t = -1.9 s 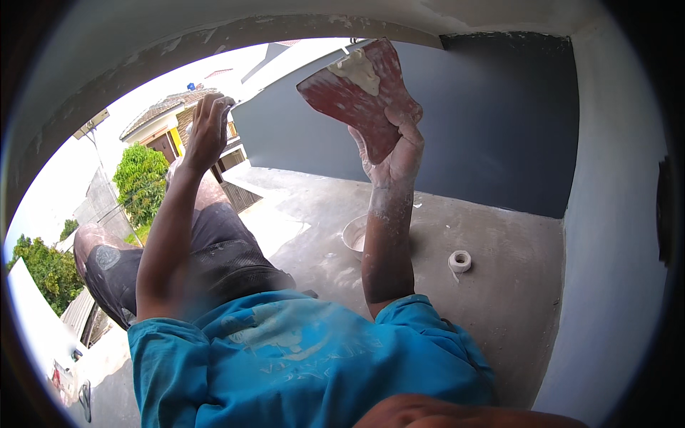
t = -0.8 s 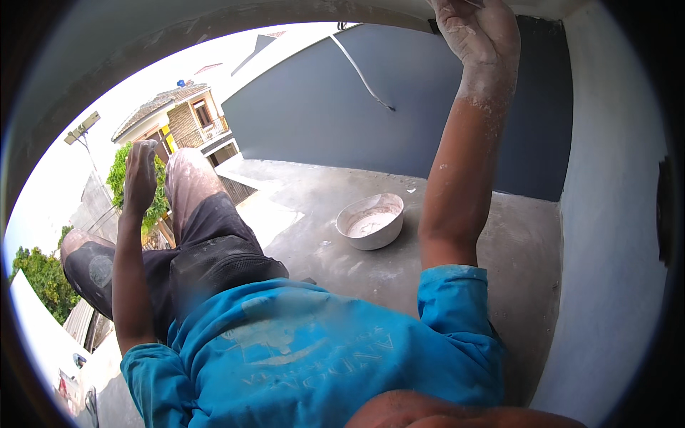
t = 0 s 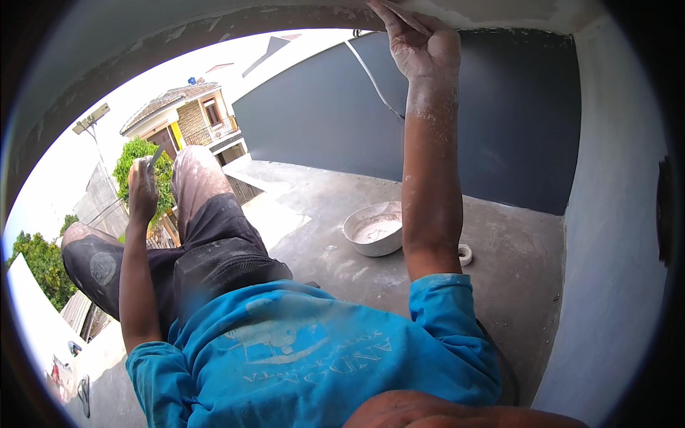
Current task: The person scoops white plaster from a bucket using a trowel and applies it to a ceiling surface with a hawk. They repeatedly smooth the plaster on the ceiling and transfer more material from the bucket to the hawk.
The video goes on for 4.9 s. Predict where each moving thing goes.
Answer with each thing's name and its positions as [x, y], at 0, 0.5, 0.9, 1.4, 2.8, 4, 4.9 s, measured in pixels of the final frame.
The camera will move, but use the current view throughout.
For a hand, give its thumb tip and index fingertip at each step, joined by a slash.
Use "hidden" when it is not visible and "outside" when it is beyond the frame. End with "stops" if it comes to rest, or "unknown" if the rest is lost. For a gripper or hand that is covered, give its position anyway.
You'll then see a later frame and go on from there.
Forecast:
red plastic plaster spreader: [398, 13] [463, 52] [533, 6] outside outside outside [347, 22]
metal putty knife: [155, 158] [160, 165] [137, 175] [137, 173] [134, 176] [130, 176] [127, 176]
left hand: [149, 172]/[148, 159] [154, 189]/[143, 172] [138, 187]/[128, 177] [140, 186]/[129, 179] [137, 189]/[125, 183] [136, 189]/[123, 183] [133, 190]/[119, 185]
right hand: [423, 7]/[394, 3] [476, 60]/[472, 42] outside outside outside [372, 14]/outside [328, 54]/[352, 21]

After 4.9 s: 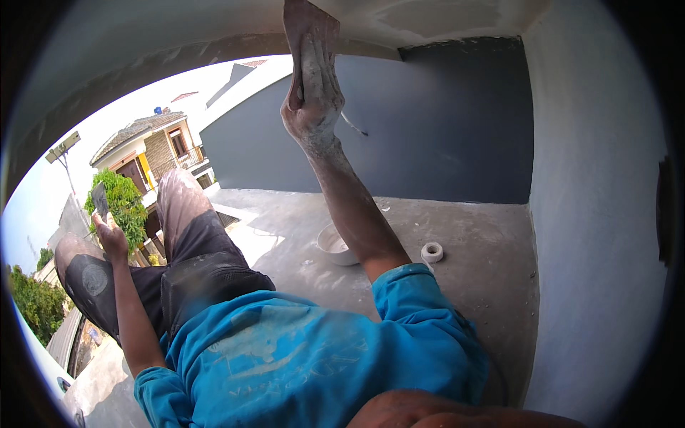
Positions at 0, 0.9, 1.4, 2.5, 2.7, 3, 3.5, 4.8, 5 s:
red plastic plaster spreader: [310, 37] [209, 37] [217, 27] [364, 51] [502, 39] outside [527, 42] [402, 3] [551, 29]
right hand: [294, 69]/[315, 36] [195, 79]/[212, 18] [191, 56]/[208, 8] [337, 81]/[370, 39] [474, 51]/[509, 42] outside [500, 49]/[528, 28] [408, 26]/outside [536, 31]/[554, 12]

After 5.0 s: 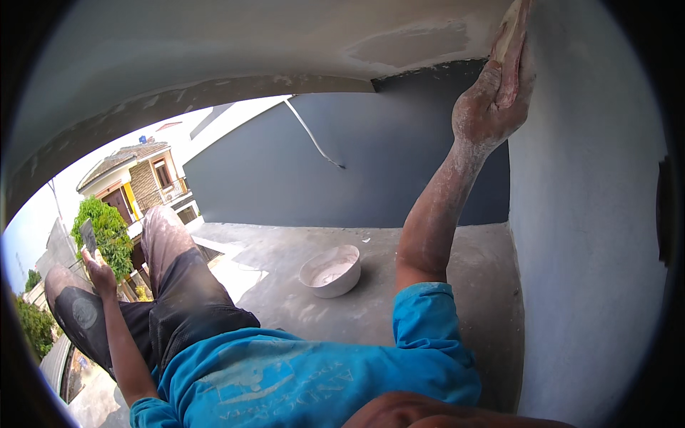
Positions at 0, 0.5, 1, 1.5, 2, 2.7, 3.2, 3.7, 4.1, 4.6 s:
red plastic plaster spreader: [512, 51] [430, 38] [290, 59] [288, 61] [296, 111] [343, 144] [323, 159] [297, 175] [255, 200] [292, 156]
metal putty knife: [89, 239] [90, 236] [88, 237] [93, 233] [101, 224] [253, 205] [222, 182] [223, 181] [212, 189] [207, 195]
left hand: [97, 255]/[83, 246] [96, 250]/[84, 244] [95, 252]/[82, 245] [99, 252]/[86, 243] [105, 243]/[95, 234] [235, 218]/[234, 227] [206, 197]/[208, 213] [206, 193]/[211, 203] [196, 203]/[201, 211] [195, 208]/[196, 221]
right hand: [496, 57]/[515, 32] [410, 52]/[428, 14] [286, 98]/[285, 53] [269, 81]/[288, 25] [273, 153]/[291, 109] [319, 190]/[337, 176] [335, 207]/[345, 171] [305, 224]/[311, 191] [276, 211]/[250, 195] [305, 190]/[309, 157]

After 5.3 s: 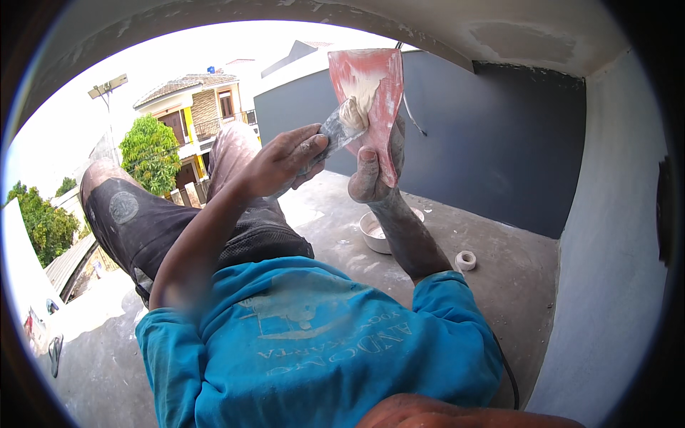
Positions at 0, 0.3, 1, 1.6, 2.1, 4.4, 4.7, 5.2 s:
red plastic plaster spreader: [370, 102] [353, 113] [360, 105] [333, 129] [304, 143] [589, 79] [549, 46] [599, 91]
metal putty knife: [340, 128] [328, 120] [324, 115] [263, 74] [269, 109] [188, 149] [183, 142] [179, 137]
left hand: [324, 133]/[323, 157] [307, 124]/[309, 150] [312, 124]/[315, 143] [260, 93]/[253, 94] [262, 128]/[257, 100] [183, 132]/[191, 153] [180, 130]/[188, 150] [174, 132]/[183, 150]
right hand: [368, 145]/[374, 101] [365, 140]/[356, 109] [367, 149]/[374, 112] [366, 138]/[358, 120] [343, 149]/[327, 128] [578, 83]/[597, 80] [555, 42]/[572, 39] [579, 99]/[598, 88]

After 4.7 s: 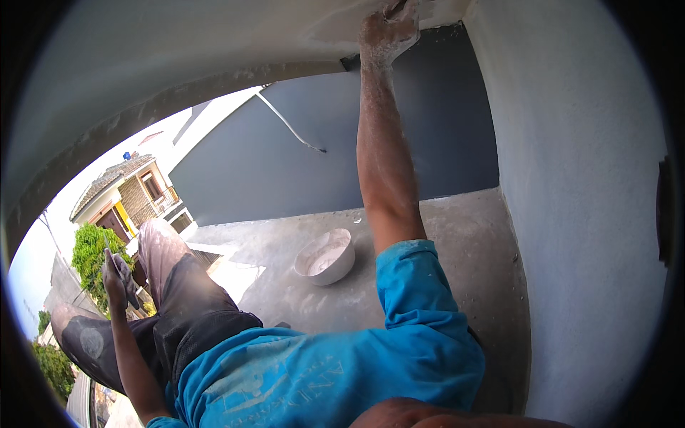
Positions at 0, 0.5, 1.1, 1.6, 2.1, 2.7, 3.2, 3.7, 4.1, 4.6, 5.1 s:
red plastic plaster spreader: [396, 7] [474, 24] [436, 21] [318, 30] [478, 24] [391, 33] [343, 68] [267, 46] [290, 76] [407, 33] [430, 47]
metal putty knife: [111, 263] [106, 259] [105, 266] [105, 265] [100, 267] [102, 270] [99, 272] [98, 271] [98, 270] [98, 269] [97, 278]
left hand: [104, 253]/[119, 268] [100, 257]/[115, 270] [99, 263]/[114, 276] [99, 262]/[114, 274] [97, 266]/[110, 275] stops
right hand: [400, 0]/outside [454, 45]/[472, 22] [433, 15]/outside [306, 60]/[315, 29] [469, 20]/[486, 2] [389, 42]/[387, 10] [333, 92]/[349, 62] [260, 53]/[280, 26] [315, 66]/[309, 46] [403, 21]/[389, 4] [427, 60]/[446, 46]

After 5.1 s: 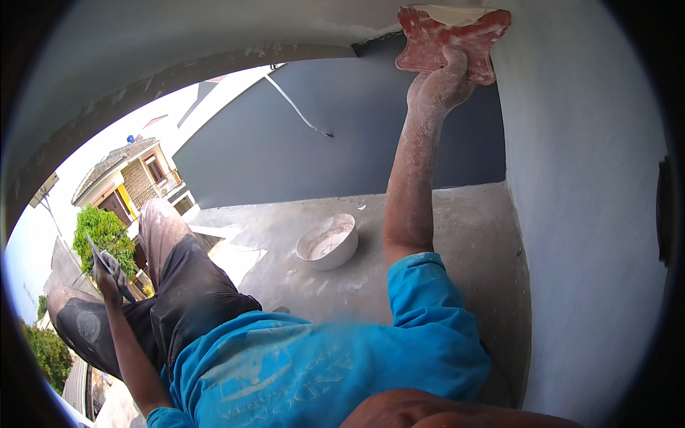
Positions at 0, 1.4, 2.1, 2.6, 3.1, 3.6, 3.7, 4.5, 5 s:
red plastic plaster spreader: [452, 37] [501, 23] [505, 19] [486, 18] [362, 13] [496, 17] [491, 16] [359, 19] [500, 17]
right hand: [448, 50]/[468, 39] [494, 32]/[506, 10] [499, 15]/outside [484, 11]/outside [355, 39]/[368, 9] [493, 12]/outside [498, 21]/outside [360, 41]/[361, 12] [490, 8]/outside

